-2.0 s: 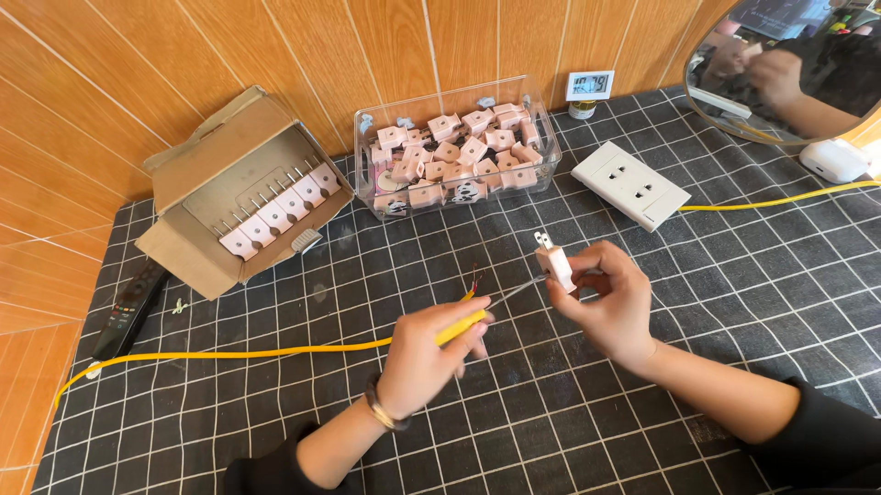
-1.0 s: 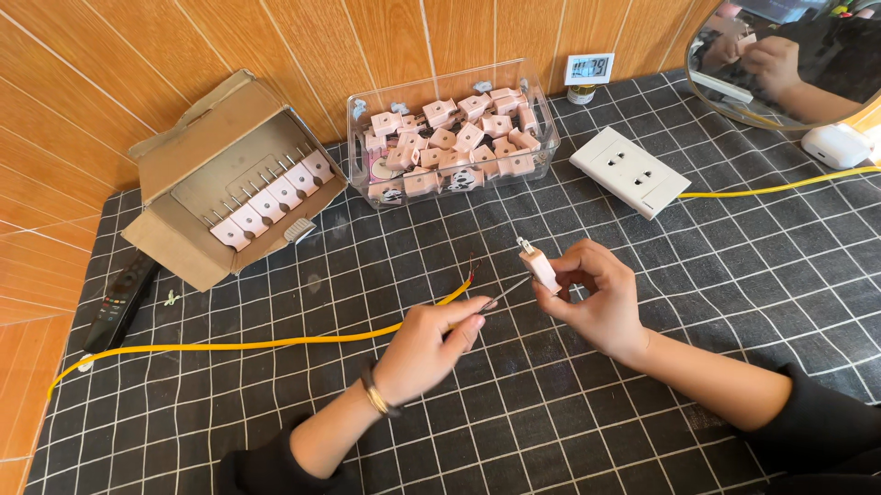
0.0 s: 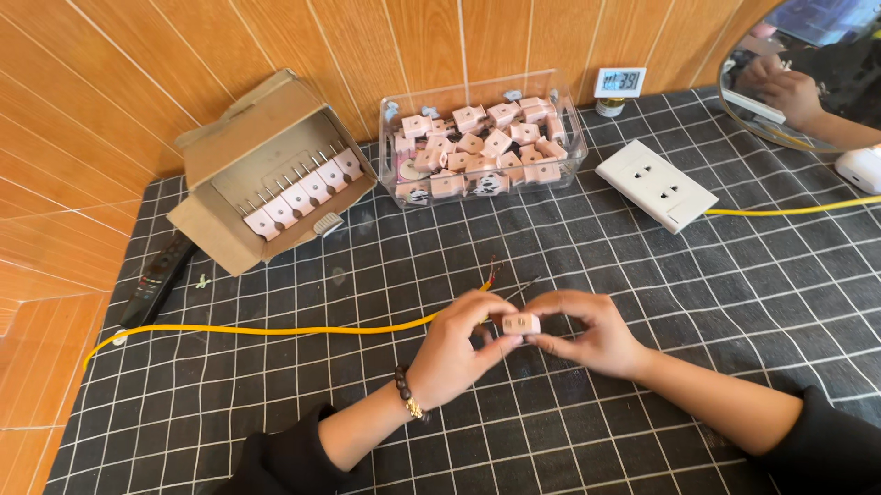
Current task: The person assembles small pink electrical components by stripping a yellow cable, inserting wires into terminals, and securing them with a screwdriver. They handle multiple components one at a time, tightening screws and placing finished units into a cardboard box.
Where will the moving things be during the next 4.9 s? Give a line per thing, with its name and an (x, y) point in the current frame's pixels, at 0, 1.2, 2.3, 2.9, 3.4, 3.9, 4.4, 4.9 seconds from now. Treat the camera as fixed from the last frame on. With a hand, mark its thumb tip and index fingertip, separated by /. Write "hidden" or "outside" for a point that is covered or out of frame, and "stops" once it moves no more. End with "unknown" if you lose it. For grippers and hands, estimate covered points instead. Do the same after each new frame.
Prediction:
yellow and blue screwdriver: (504, 300) (504, 300) (504, 300) (497, 314) (477, 288) (489, 288) (495, 293) (484, 291)
pink two-pin plug: (520, 325) (324, 129) stops
pink plug body: (427, 161) (427, 161) (440, 116) (548, 287) (565, 263) (557, 262) stops
yellow cable: (296, 330) (296, 330) (296, 330) (296, 330) (297, 340) (264, 321) stops
left hand: (516, 338)/(516, 310) (329, 147)/(321, 134) (445, 130)/(431, 117) (503, 324)/(496, 299) (465, 299)/(477, 281) (489, 303)/(485, 274) (479, 305)/(491, 293) (471, 305)/(496, 289)
right hand: (523, 339)/(521, 316) (530, 331)/(525, 331) (527, 334)/(523, 333) (538, 307)/(528, 283) (559, 269)/(549, 259) (565, 262)/(544, 251) (573, 268)/(542, 251) (561, 269)/(549, 251)

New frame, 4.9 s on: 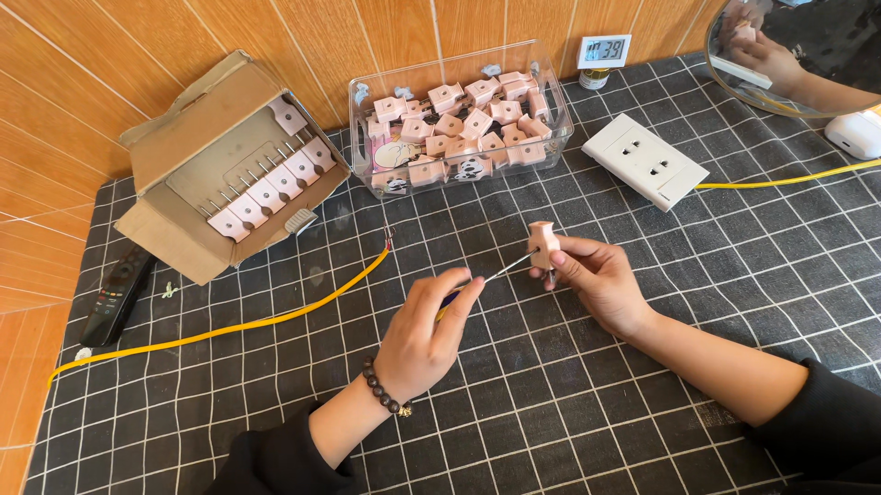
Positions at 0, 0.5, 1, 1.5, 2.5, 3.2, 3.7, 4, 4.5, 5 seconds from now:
left hand: (457, 298)/(483, 280) (459, 291)/(473, 273) (458, 284)/(463, 255) (461, 284)/(469, 266) (446, 271)/(463, 276) (454, 274)/(461, 265) (446, 274)/(462, 274) (455, 273)/(463, 263) (456, 283)/(466, 274) (463, 283)/(470, 263)

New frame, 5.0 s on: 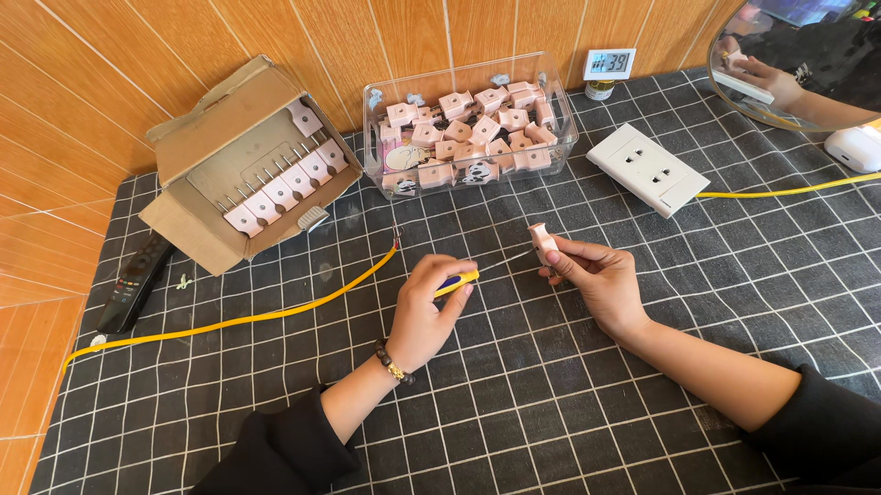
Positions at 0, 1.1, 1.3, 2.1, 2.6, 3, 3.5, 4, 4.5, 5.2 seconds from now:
pink plug body: (542, 242) (552, 232) (553, 232) (556, 220) (577, 218) stops
left hand: (467, 281)/(474, 262) (466, 282)/(473, 266) (475, 291)/(484, 272) (472, 294)/(479, 276) (463, 284)/(462, 272) (472, 290)/(474, 274) (469, 290)/(474, 273) (468, 291)/(474, 273) (469, 292)/(476, 276) (467, 294)/(478, 284)
right hand: (545, 252)/(546, 235) (551, 248)/(551, 228) (552, 246)/(554, 219) (557, 234)/(547, 214) (592, 214)/(595, 198) (549, 256)/(544, 240) (548, 252)/(545, 247) (546, 257)/(538, 252) (557, 245)/(543, 235) (550, 262)/(546, 258)

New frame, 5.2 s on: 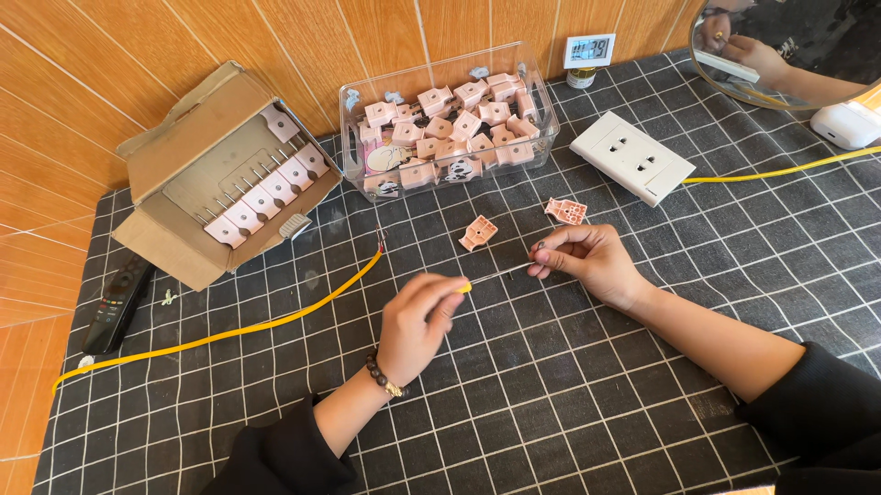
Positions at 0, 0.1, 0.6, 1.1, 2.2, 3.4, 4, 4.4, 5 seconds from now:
left hand: (454, 294)/(465, 283) (448, 290)/(461, 280) (462, 293)/(465, 272) (454, 286)/(462, 277) (449, 283)/(462, 275) (447, 276)/(454, 272) (451, 277)/(457, 271) (458, 284)/(458, 277) (458, 288)/(457, 280)
right hand: (537, 256)/(533, 253) (535, 255)/(533, 253) (535, 252)/(534, 252) (535, 253)/(534, 252) (534, 249)/(534, 248) (545, 267)/(541, 263) (536, 248)/(528, 238) (542, 244)/(531, 232) (543, 252)/(539, 247)

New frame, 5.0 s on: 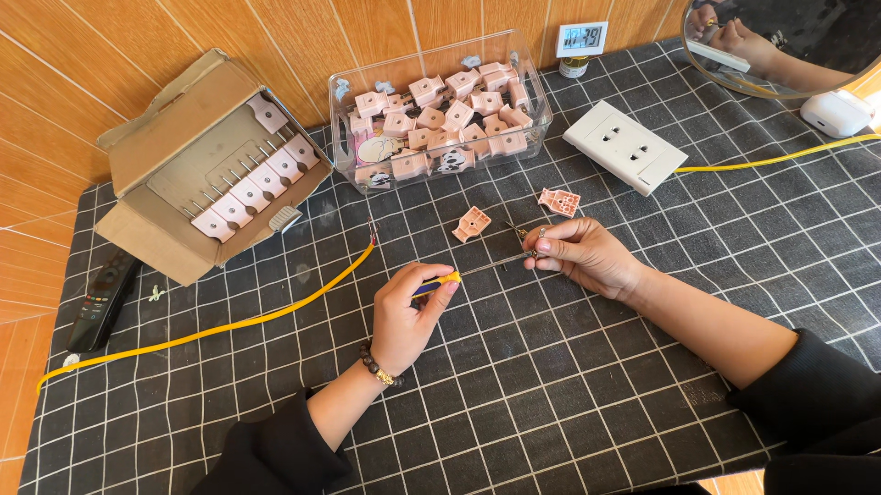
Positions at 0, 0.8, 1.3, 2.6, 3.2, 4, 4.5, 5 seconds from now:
yellow and blue screwdriver: (454, 276) (465, 283) (455, 282) (455, 277) (453, 281) (415, 264) stops
yellow cable: (220, 327) (220, 327) (220, 327) (220, 327) (220, 327) (217, 330) (228, 347) (269, 366)
metal plug pin terminal: (534, 247) (533, 251) (531, 248) (530, 245) (530, 241) (534, 227) (529, 247) (517, 287)
left hand: (452, 280)/(452, 272) (458, 290)/(465, 275) (436, 273)/(451, 274) (451, 280)/(457, 259) (449, 274)/(458, 266) (359, 253)/(361, 249) (428, 282)/(430, 272) (480, 329)/(490, 319)
right hand: (537, 244)/(533, 239) (531, 248)/(531, 248) (527, 253)/(527, 253) (529, 247)/(527, 247) (529, 244)/(525, 240) (536, 229)/(530, 223) (532, 249)/(525, 239) (521, 286)/(515, 278)

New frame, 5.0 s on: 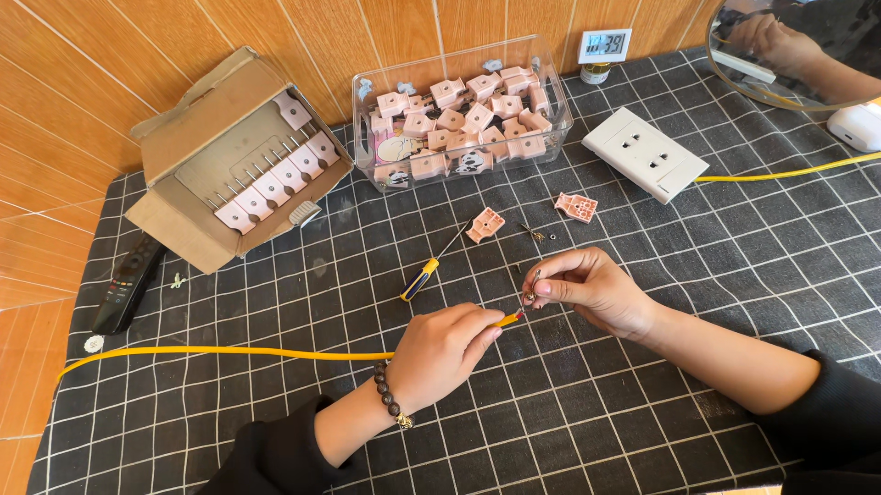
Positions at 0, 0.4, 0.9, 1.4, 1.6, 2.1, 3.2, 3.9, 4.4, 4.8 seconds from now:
yellow and blue screwdriver: (432, 264) (432, 264) (432, 264) (454, 258) (469, 263) (466, 271) (473, 269) (475, 273) (470, 274) (478, 274)
yellow cable: (289, 353) (294, 352) (295, 352) (304, 333) (300, 330) stops
metal plug pin terminal: (531, 290) (530, 290) (527, 287) (541, 249) stops
left hand: (493, 330)/(503, 320) (495, 332)/(505, 324) (497, 334)/(504, 327) (435, 263)/(443, 255) (457, 273)/(456, 257) (448, 270)/(459, 272) (457, 285)/(474, 282) (465, 293)/(480, 285) (466, 293)/(464, 261) (469, 293)/(482, 279)
right hand: (535, 289)/(529, 281) (534, 292)/(527, 285) (526, 287)/(521, 285) (542, 245)/(535, 242) (540, 246)/(535, 243) stops

